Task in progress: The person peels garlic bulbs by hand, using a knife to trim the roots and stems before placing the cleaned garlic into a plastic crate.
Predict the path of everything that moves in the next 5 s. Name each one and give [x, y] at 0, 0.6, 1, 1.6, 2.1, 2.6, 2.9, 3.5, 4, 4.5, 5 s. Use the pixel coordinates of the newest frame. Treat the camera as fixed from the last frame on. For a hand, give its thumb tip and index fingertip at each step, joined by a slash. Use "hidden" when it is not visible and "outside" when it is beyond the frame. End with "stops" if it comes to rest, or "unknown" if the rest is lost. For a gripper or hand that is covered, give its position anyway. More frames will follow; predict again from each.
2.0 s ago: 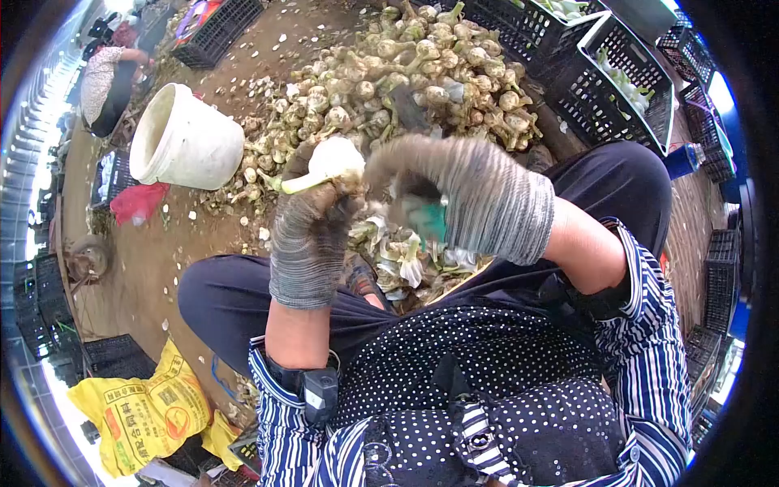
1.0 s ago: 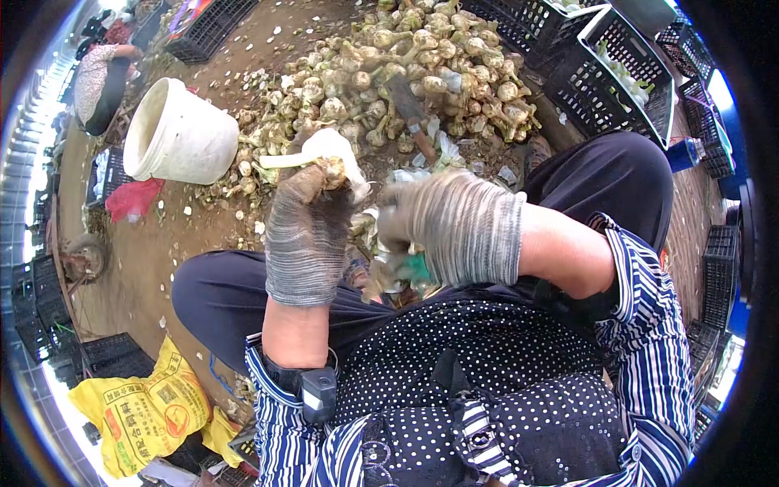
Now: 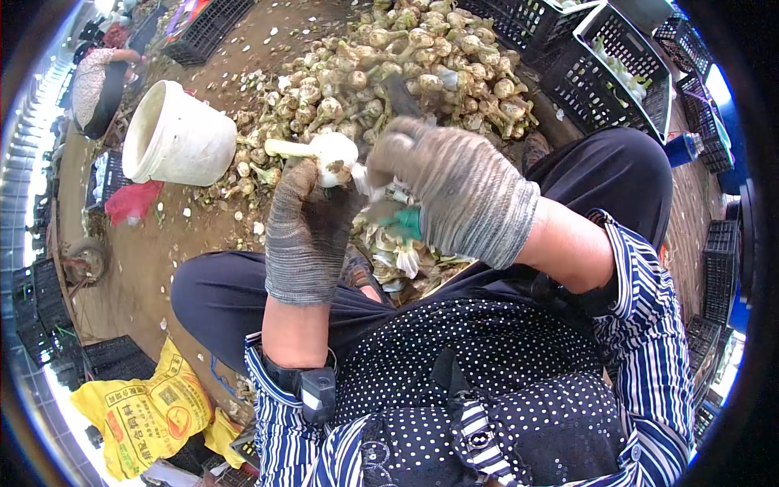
garlic bulb with stem: [332, 157] [349, 165] [314, 153] [268, 167] [338, 224] [331, 200] [297, 206] [333, 224] [345, 234] [327, 229] [327, 211]
garlic bulb with green stem: hidden hidden hidden [338, 181] [338, 181] [343, 153] [308, 113] [339, 137] [353, 147] [337, 149] [369, 170]
left hand: [306, 170]/[325, 147] [326, 168]/[351, 146] [275, 156]/[316, 146] [241, 121]/[253, 136] [338, 212]/[330, 208] [340, 166]/[344, 173] [301, 137]/[316, 136] [312, 142]/[336, 142] [322, 136]/[372, 144] [298, 151]/[329, 133] [368, 194]/[357, 149]
right hand: [390, 199]/[379, 172] [390, 179]/[379, 157] [406, 213]/[398, 195] [352, 111]/[353, 107] [401, 198]/[395, 185] [353, 160]/[367, 145] [303, 116]/[304, 93] [346, 168]/[375, 132] [385, 158]/[387, 134] [374, 185]/[368, 172] [403, 168]/[395, 158]

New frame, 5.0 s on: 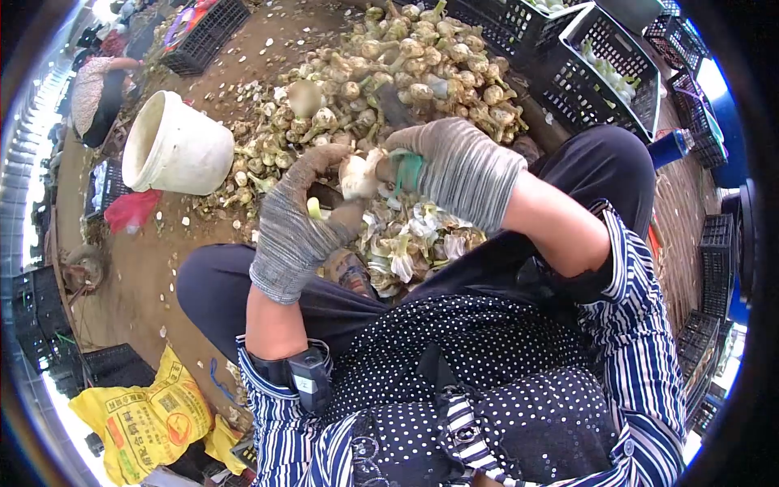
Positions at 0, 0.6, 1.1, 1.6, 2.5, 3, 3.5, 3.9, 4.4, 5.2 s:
garlic bulb with stem: [320, 214] [366, 232] [318, 224] [341, 222] [338, 223] [333, 220] [343, 218] [354, 218] [341, 219] [335, 220]
garlic bulb with green stem: [359, 177] [380, 174] [319, 153] [354, 160] [349, 158] [334, 147] [343, 147] [356, 146] [343, 139] [323, 160]
left hand: [358, 198]/[347, 156] [390, 196]/[368, 143] [281, 169]/[325, 138] [330, 161]/[349, 142] [306, 157]/[350, 147] [291, 154]/[340, 140] [309, 164]/[342, 145] [324, 164]/[354, 149] [320, 160]/[345, 138] [288, 157]/[335, 146]
right hand: [389, 173]/[383, 164] [418, 157]/[406, 164] [413, 200]/[395, 178] [399, 176]/[379, 153] [401, 177]/[377, 149] [391, 181]/[387, 146] [399, 171]/[392, 141] [390, 174]/[380, 144] [383, 171]/[368, 132] [393, 176]/[382, 156]

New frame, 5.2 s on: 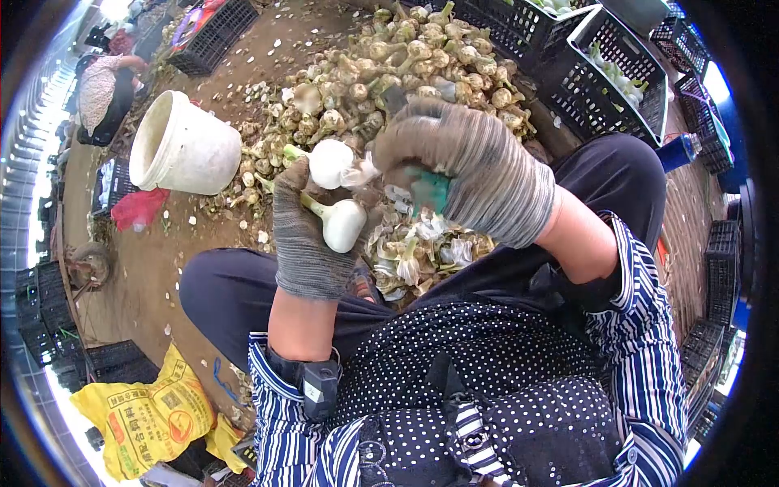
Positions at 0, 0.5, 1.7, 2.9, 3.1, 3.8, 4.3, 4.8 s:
garlic bulb with stem: [342, 224] [352, 217] [367, 204] hidden hidden hidden hidden hidden
garlic bulb with green stem: [330, 163] [335, 158] [345, 164] hidden hidden hidden hidden hidden
left hand: [294, 160]/[342, 149] [309, 155]/[353, 141] [332, 156]/[332, 130] [227, 174]/[235, 158] [214, 180]/[233, 184] [248, 166]/[241, 168] [273, 131]/[257, 137] [289, 156]/[290, 156]
right hand: [401, 181]/[390, 161] [405, 160]/[402, 147] [366, 132]/[334, 160] [485, 33]/[477, 35] [419, 81]/[413, 93] [372, 168]/[384, 162] [373, 176]/[382, 181] [370, 158]/[375, 160]

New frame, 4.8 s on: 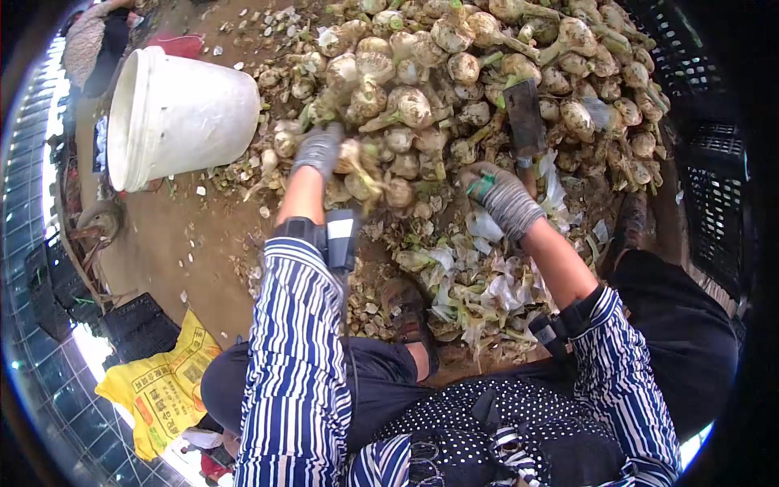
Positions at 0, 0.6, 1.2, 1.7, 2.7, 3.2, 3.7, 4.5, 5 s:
garlic bulb with thick stem: hidden hidden hidden hidden hidden [356, 170] [358, 189] [651, 409] [420, 353]
left hand: [329, 134]/[330, 130] [350, 141]/[348, 157] [299, 129]/[280, 123] [428, 173]/[394, 156] [296, 197]/[276, 184] [329, 193]/[334, 188] [341, 197]/[339, 195] unknown
right hand: [461, 179]/[462, 174] [475, 177]/[479, 163] [470, 182]/[476, 173] [458, 189]/[466, 173] [456, 194]/[460, 177] [474, 201]/[477, 171] [439, 212]/[444, 186] unknown

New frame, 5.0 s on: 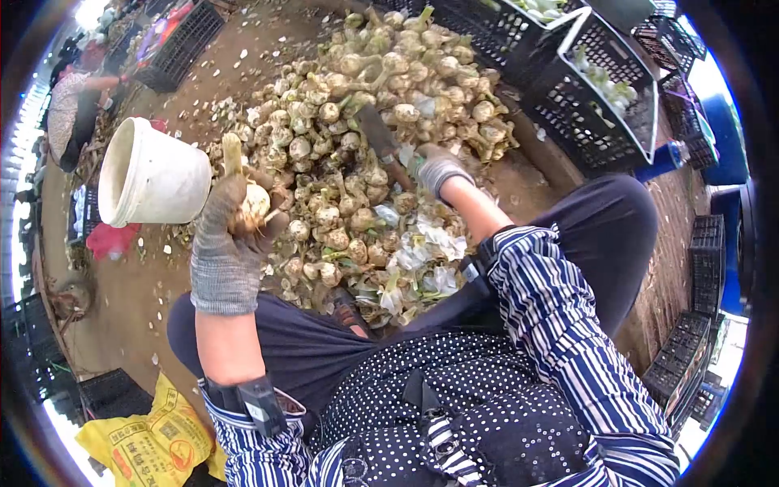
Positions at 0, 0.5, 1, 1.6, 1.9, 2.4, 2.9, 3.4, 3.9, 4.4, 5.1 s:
garlic bulb with thick stem: [250, 202] [234, 234] [247, 228] [207, 233] [205, 220] [306, 201] [281, 215] [268, 225] [230, 226] [242, 224] [286, 215]
cleaver knife with wooden handle: [381, 140] [390, 146] [272, 75] [234, 207] [254, 159] [264, 164] [248, 287] [257, 287] [376, 157] [382, 92] [363, 210]
left hand: [229, 179]/[253, 175] [212, 209]/[230, 205] [221, 205]/[229, 195] [190, 230]/[189, 218] [184, 222]/[179, 213] [306, 249]/[297, 178] [307, 235]/[283, 191] [313, 274]/[265, 216] [252, 233]/[220, 199] [214, 223]/[244, 208] [241, 216]/[297, 201]
right hand: [410, 161]/[418, 149] [401, 183]/[413, 163] [324, 138]/[335, 129] [293, 237]/[319, 212] [321, 231]/[339, 193] [348, 226]/[341, 174] [350, 263]/[324, 230] [344, 238]/[313, 218] [393, 181]/[397, 161] [402, 131]/[407, 113] [304, 238]/[316, 207]

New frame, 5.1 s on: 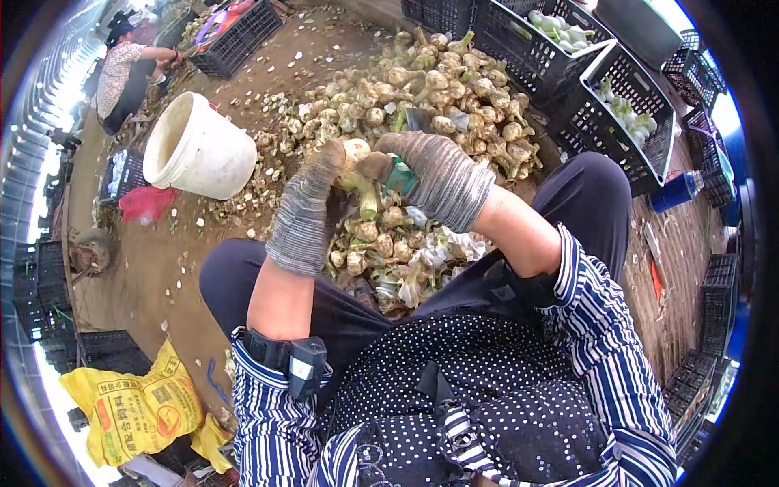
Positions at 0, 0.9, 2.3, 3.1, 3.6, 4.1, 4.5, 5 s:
garlic bulb with thick stem: [353, 162] [358, 167] [377, 199] [371, 189] [360, 185] [385, 217] [377, 175] [377, 190]
left hand: [332, 142]/[364, 152] [361, 175]/[355, 151] [365, 215]/[390, 177] [362, 209]/[371, 160] [373, 199]/[357, 168] [372, 239]/[389, 193] [382, 203]/[371, 165] [379, 215]/[377, 172]
right hand: [370, 172]/[378, 159] [387, 174]/[384, 167] [385, 210]/[409, 197] [379, 209]/[380, 207] [396, 201]/[388, 180] [409, 205]/[404, 207] [396, 178]/[392, 173] [394, 172]/[386, 180]

